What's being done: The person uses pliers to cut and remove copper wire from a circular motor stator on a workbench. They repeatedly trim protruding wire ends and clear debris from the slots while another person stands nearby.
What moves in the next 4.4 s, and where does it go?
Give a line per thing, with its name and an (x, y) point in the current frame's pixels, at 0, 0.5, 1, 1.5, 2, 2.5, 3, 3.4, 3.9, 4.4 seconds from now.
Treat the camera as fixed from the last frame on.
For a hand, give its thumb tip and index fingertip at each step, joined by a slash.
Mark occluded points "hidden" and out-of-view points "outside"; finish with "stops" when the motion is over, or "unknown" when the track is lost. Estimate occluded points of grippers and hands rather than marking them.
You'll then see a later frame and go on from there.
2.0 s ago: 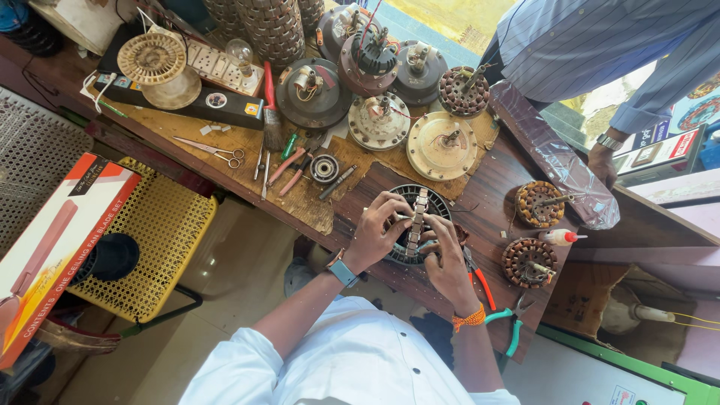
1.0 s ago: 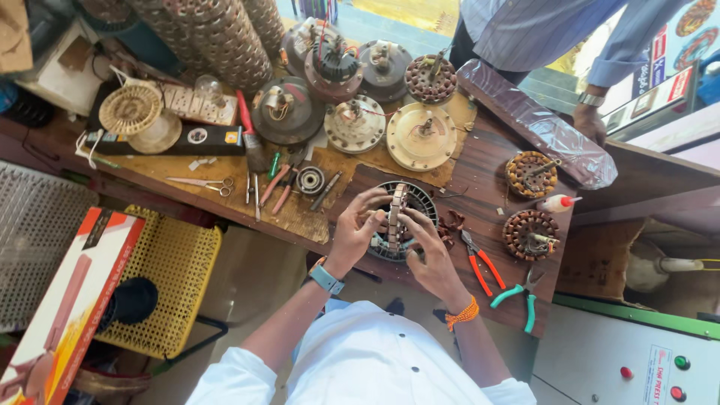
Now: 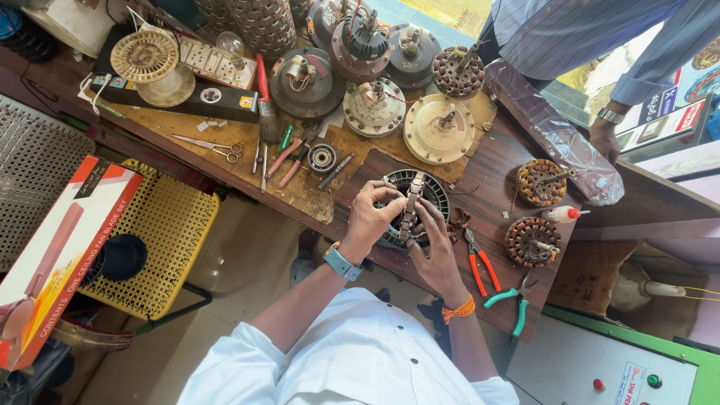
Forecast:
left hand: (403, 202)/(401, 197) (397, 192)/(401, 193) (399, 209)/(400, 198) (394, 200)/(392, 194) (415, 240)/(405, 198) (400, 210)/(399, 186) (400, 212)/(400, 180) (399, 200)/(397, 176) (398, 204)/(386, 186) (392, 230)/(388, 206)
right hand: (412, 244)/(416, 202) (412, 245)/(419, 204) (409, 247)/(416, 208) (411, 248)/(418, 208) (421, 253)/(417, 221) (421, 253)/(415, 209) (427, 244)/(416, 200) (413, 243)/(414, 199) (411, 243)/(413, 201) (417, 258)/(411, 222)

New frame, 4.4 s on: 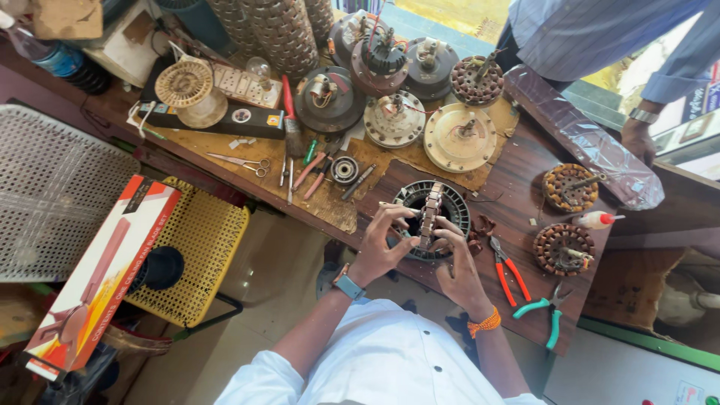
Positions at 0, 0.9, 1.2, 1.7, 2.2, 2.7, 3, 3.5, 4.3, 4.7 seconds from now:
left hand: (417, 238)/(412, 215) (408, 230)/(410, 204) (412, 231)/(413, 204) (415, 227)/(418, 216) (399, 218)/(400, 212) (431, 248)/(420, 219) (420, 219)/(417, 201) (421, 224)/(405, 178) (417, 210)/(399, 180) (418, 210)/(399, 179)
right hand: (443, 267)/(436, 231) (438, 265)/(434, 220) (432, 263)/(431, 223) (433, 256)/(430, 223) (432, 262)/(430, 225) (442, 264)/(438, 232) (444, 268)/(435, 224) (447, 260)/(431, 215) (433, 260)/(432, 215) (431, 256)/(431, 214)

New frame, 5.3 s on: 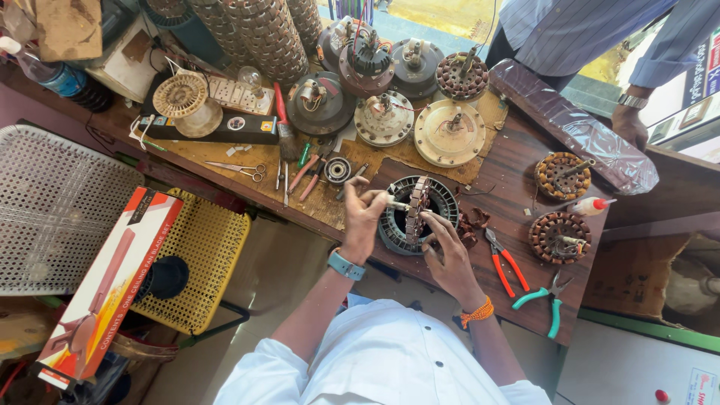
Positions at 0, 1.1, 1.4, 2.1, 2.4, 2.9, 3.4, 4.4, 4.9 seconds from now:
left hand: (385, 195)/(371, 180) (409, 231)/(404, 210) (406, 227)/(406, 216) (401, 220)/(401, 212) (414, 248)/(403, 205) (421, 239)/(397, 189) (406, 216)/(410, 210) stops
right hand: (425, 250)/(423, 214) (444, 245)/(440, 223) (489, 262)/(488, 242) (484, 253)/(481, 234) (453, 260)/(447, 242) (436, 248)/(422, 216) (424, 258)/(423, 216) stops

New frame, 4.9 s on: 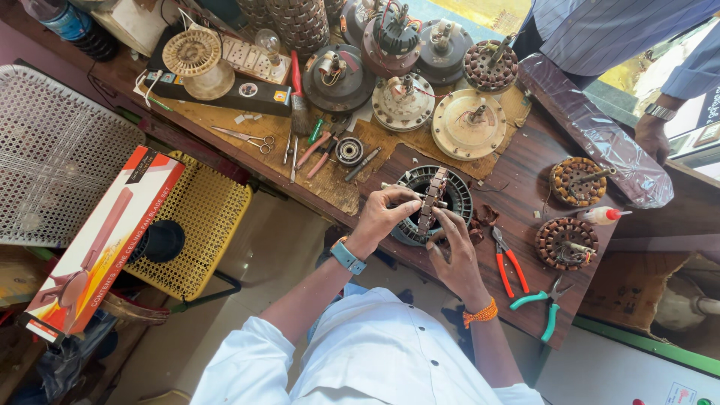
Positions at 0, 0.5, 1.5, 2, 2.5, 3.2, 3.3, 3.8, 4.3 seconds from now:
left hand: (416, 205)/(419, 200) (418, 204)/(419, 203) (415, 206)/(423, 197) (422, 212)/(426, 203) (426, 214)/(426, 205) (420, 238)/(419, 203) (426, 244)/(423, 203) (432, 212)/(428, 189) (429, 213)/(427, 189)
right hand: (430, 247)/(435, 208) (429, 247)/(434, 209) (443, 243)/(438, 208) (443, 251)/(441, 211) (445, 255)/(443, 215) (441, 249)/(445, 214) (445, 250)/(446, 221) (451, 247)/(442, 202) (456, 243)/(439, 198)

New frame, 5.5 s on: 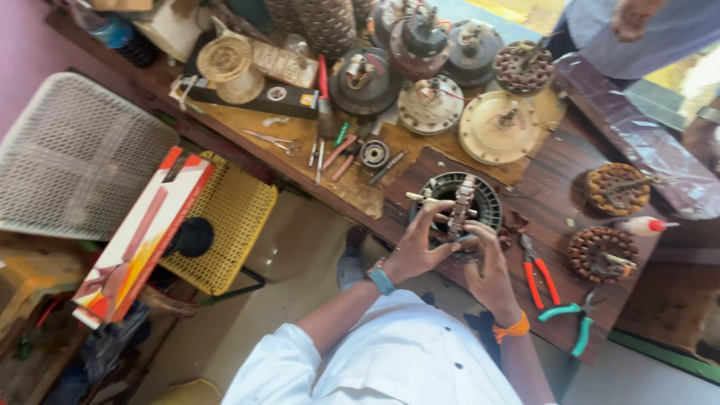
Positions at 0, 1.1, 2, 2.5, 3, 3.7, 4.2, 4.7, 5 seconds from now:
red-handled cutting pliers: (536, 267) (536, 267) (536, 267) (536, 267) (536, 267) (530, 264) (536, 283) stops
left hand: (458, 247)/(450, 200) (436, 204)/(440, 204) (449, 217)/(450, 208) (433, 215)/(444, 197) (437, 215)/(447, 202) (455, 205)/(450, 204) (423, 183)/(422, 177) (402, 171)/(419, 165) (390, 194)/(378, 176)
right hand: (471, 261)/(469, 226) (465, 257)/(466, 217) (464, 265)/(470, 224) (568, 308)/(578, 288) (589, 334)/(596, 322) (517, 278)/(542, 257) (533, 280)/(545, 272) stops

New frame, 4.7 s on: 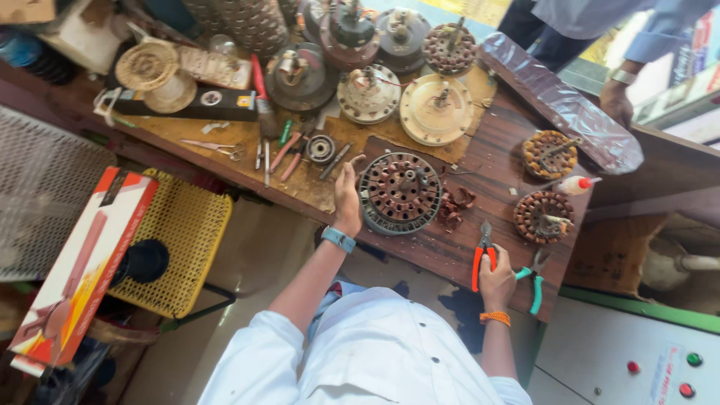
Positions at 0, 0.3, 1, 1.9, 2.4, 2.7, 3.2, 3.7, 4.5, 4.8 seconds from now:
red-handled cutting pliers: (485, 252) (482, 253) (478, 229) (490, 209) (466, 208) (452, 228) (408, 243) (409, 240) (405, 243) (409, 236)
left hand: (347, 162)/(363, 155) (337, 187)/(324, 171) (415, 184)/(408, 167) (471, 212)/(482, 223) (450, 190)/(447, 227) (405, 206)/(401, 197) (423, 186)/(412, 157) (392, 166)/(398, 156) (419, 153)/(407, 165) (424, 149)/(408, 161)
right hand: (486, 253)/(495, 243) (485, 250)/(493, 239) (487, 236)/(485, 217) (502, 216)/(506, 192) (483, 216)/(486, 192) (484, 249)/(478, 231) (436, 259)/(425, 244) (439, 252)/(426, 250) (434, 256)/(433, 250) (435, 245)/(433, 237)

